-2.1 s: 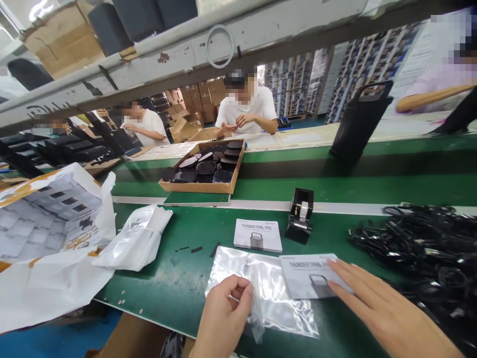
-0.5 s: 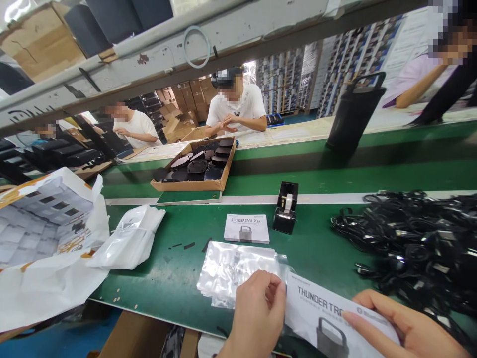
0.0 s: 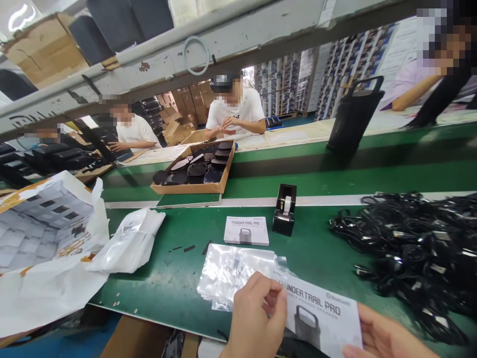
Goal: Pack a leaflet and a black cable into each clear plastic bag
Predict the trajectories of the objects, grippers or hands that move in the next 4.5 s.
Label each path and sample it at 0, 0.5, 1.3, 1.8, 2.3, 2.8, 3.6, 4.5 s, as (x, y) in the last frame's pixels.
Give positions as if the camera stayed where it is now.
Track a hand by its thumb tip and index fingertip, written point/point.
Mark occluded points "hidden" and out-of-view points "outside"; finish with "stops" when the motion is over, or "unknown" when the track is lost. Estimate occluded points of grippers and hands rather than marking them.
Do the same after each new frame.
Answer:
white product leaflet: hidden (273, 295) (243, 276) (242, 280) (222, 286) (227, 290) (244, 281) (239, 272)
clear plastic bag: (252, 288) (253, 289) (254, 288) (252, 290) (223, 273) (232, 283) (246, 276) (241, 267)
coiled black cable: hidden hidden (309, 274) (276, 268) (227, 270) (231, 277) (250, 271) (248, 274)
left hand: (280, 294)/(285, 300) (284, 300)/(291, 309) (270, 272)/(272, 280) (263, 266)/(264, 273) (206, 255)/(203, 225) (229, 249)/(231, 259) (242, 251)/(235, 237) (235, 243)/(238, 244)

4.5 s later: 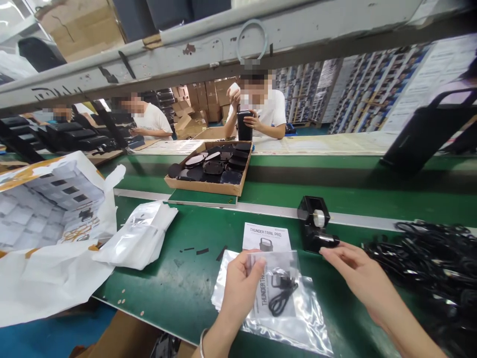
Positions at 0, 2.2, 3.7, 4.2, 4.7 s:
pile of black cables: (431, 273) outside outside (465, 308) (465, 308)
left hand: (266, 256)/(267, 257) outside/(456, 351) outside/(397, 314) outside/(299, 280) outside/(307, 297)
right hand: (327, 249)/(328, 256) (417, 230)/(414, 230) outside/(466, 330) (361, 273)/(360, 253) (342, 259)/(339, 243)

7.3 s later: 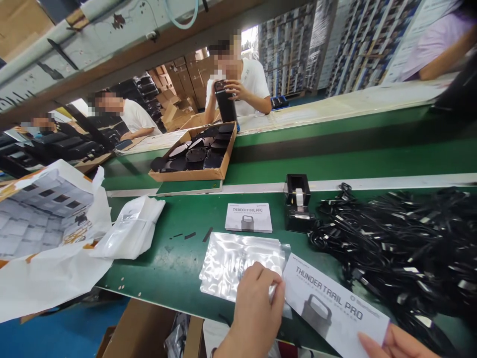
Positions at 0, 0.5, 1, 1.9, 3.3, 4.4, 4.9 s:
white product leaflet: hidden hidden (271, 282) (235, 272) (198, 279) (248, 262) (250, 258)
clear plastic bag: (244, 271) (249, 271) (246, 271) (245, 282) (218, 258) (255, 264) (257, 265)
coiled black cable: hidden hidden hidden (302, 260) (207, 279) (247, 265) (249, 267)
left hand: (273, 284)/(282, 288) (276, 290)/(281, 287) (271, 284)/(278, 292) (264, 271)/(268, 280) (183, 243)/(199, 208) (239, 236)/(238, 237) (246, 238)/(249, 237)

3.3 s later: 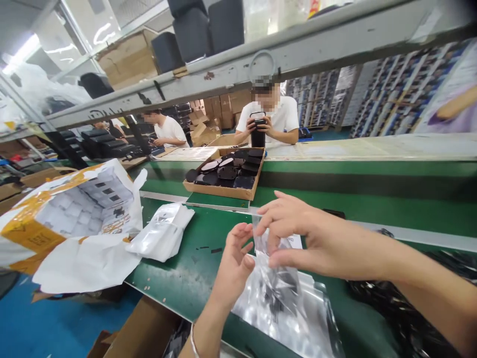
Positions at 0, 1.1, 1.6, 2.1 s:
white product leaflet: (274, 293) (294, 291) (297, 288) (294, 280)
clear plastic bag: (276, 278) (296, 294) (299, 296) (298, 291)
coiled black cable: (276, 296) (290, 294) (293, 296) (295, 295)
left hand: (249, 256)/(249, 225) (283, 261)/(280, 262) (293, 265)/(289, 264) (288, 258)/(287, 268)
right hand: (266, 264)/(274, 263) (315, 264)/(309, 270) (330, 268)/(312, 268) (340, 237)/(339, 252)

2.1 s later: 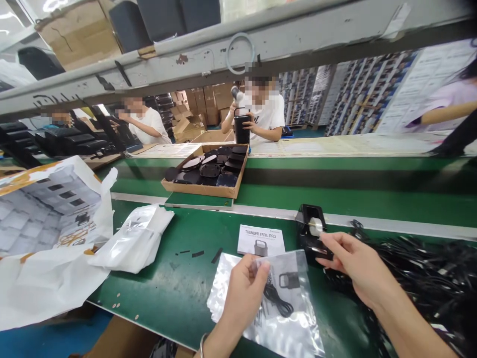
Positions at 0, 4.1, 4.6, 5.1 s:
white product leaflet: (261, 241) hidden hidden (312, 346)
left hand: (270, 259)/(270, 268) (280, 319)/(287, 329) (275, 307)/(280, 314) (284, 315)/(289, 324)

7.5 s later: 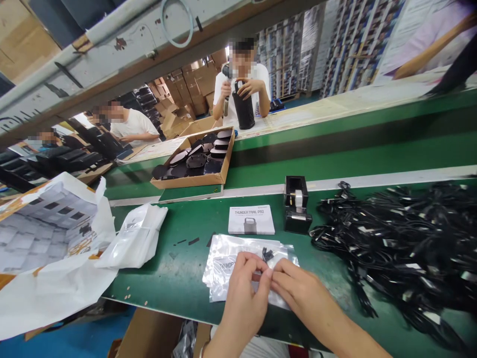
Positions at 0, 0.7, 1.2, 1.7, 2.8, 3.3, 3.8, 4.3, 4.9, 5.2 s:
white product leaflet: (242, 273) (245, 272) (245, 274) (267, 289) (276, 300) (272, 290) (256, 270) (269, 273) (268, 276) (264, 277)
clear plastic bag: (250, 278) (253, 274) (252, 273) (269, 278) (279, 288) (276, 283) (259, 263) (267, 268) (268, 269) (263, 271)
coiled black cable: (268, 263) (276, 285) (252, 268) (262, 295) (279, 305) (264, 287) (253, 272) (266, 286) hidden hidden
left hand: (266, 268)/(272, 277) (268, 275)/(274, 284) (239, 285)/(240, 232) (257, 249)/(270, 259) (259, 264)/(270, 276) (241, 247)/(254, 253) (228, 243)/(245, 252) (257, 248)/(252, 246) (264, 253)/(266, 255) (263, 257)/(265, 256)
right hand: (272, 276)/(270, 291) (274, 261)/(268, 258) (266, 236)/(258, 249) (280, 247)/(259, 220) unknown

